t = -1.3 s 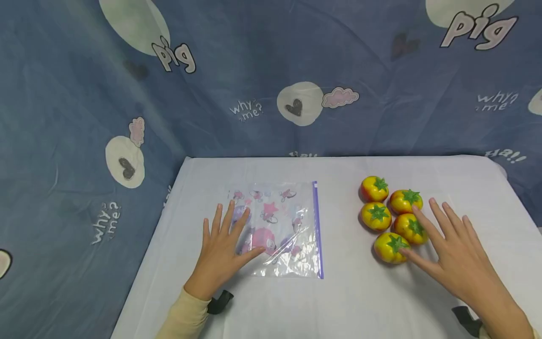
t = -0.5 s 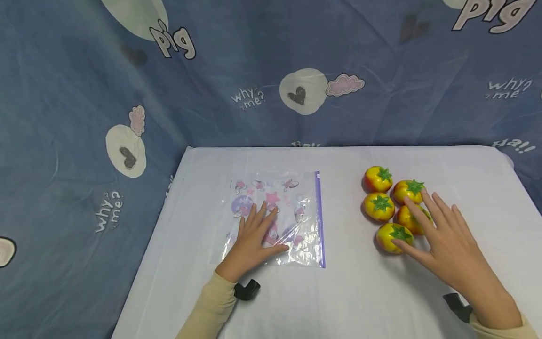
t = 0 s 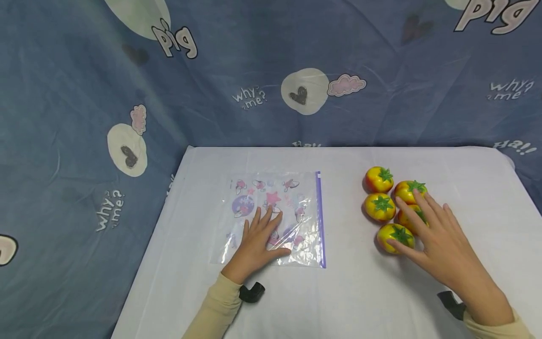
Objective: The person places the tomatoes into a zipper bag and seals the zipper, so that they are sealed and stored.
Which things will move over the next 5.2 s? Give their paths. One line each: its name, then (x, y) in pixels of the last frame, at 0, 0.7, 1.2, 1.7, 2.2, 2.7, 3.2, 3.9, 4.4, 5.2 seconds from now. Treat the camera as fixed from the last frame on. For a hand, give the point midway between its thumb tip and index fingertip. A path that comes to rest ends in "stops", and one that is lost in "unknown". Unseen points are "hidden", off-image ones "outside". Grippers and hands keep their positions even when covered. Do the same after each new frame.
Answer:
left hand: (278, 231) (277, 233) (274, 229) (271, 225) (269, 223) stops
right hand: (384, 221) (369, 219) (362, 220) (357, 220) (342, 217) (327, 208) (318, 200) (310, 191) (309, 190) (306, 193)

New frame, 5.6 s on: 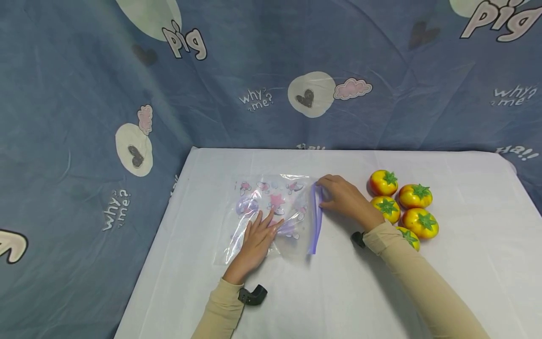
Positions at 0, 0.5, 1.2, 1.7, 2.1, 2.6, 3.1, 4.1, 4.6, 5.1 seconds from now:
left hand: (272, 224) (271, 223) (268, 222) (288, 210) (315, 215) (303, 227) (296, 226) (288, 221) stops

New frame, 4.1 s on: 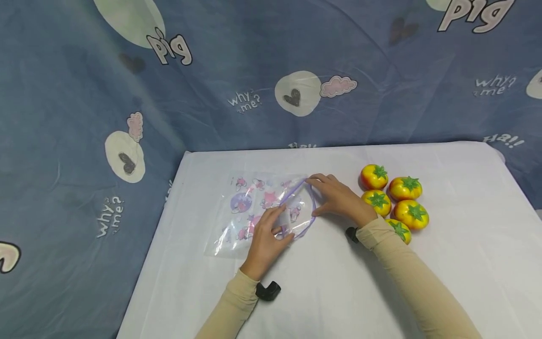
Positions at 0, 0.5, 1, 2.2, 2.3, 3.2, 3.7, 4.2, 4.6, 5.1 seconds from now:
yellow-red tomato: (376, 203) (376, 203) (376, 203) (376, 201) (376, 201) (371, 203) (366, 201) (351, 198) (336, 199) (323, 198)
right hand: (300, 197) (301, 198) (305, 198) (362, 201) (363, 200) (362, 202) (358, 201) (345, 198) (329, 198) (316, 198)

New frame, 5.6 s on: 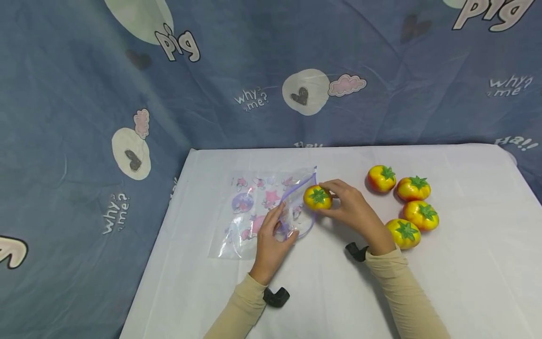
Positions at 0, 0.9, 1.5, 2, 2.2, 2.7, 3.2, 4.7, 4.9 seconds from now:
yellow-red tomato: (318, 199) (309, 203) (306, 204) (304, 204) (303, 204) (298, 202) (293, 200) stops
right hand: (310, 198) (301, 202) (301, 203) (300, 203) (299, 203) (295, 204) (290, 203) (325, 207) (341, 209)

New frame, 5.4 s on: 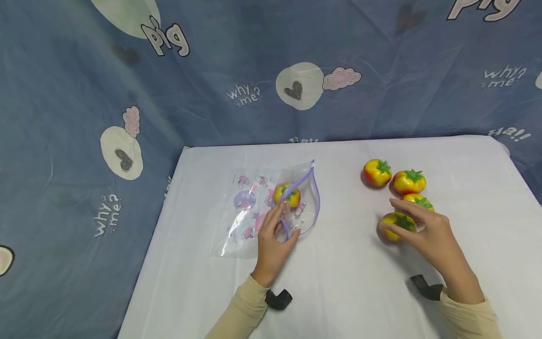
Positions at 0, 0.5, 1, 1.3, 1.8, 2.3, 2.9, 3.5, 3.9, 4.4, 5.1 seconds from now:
yellow-red tomato: (397, 227) (397, 227) (396, 227) (395, 227) (389, 228) (378, 226) (359, 221) (339, 211) (324, 207) (312, 206) (306, 205)
right hand: (379, 216) (394, 228) (392, 229) (391, 228) (386, 227) (375, 226) (357, 220) (337, 210) (322, 206) (309, 204) (302, 203)

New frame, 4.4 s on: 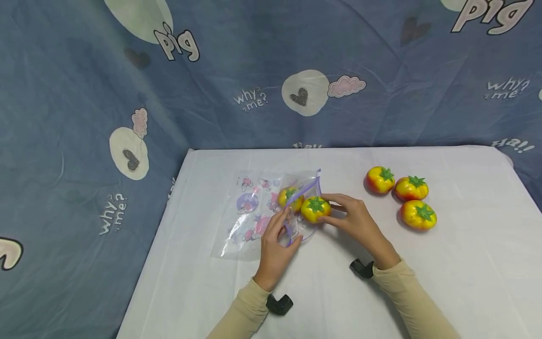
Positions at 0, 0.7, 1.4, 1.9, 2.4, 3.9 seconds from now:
yellow-red tomato: (316, 210) (309, 210) (303, 211) (299, 210) (290, 206) (285, 206)
right hand: (312, 209) (305, 207) (303, 209) (299, 208) (289, 207) (303, 201)

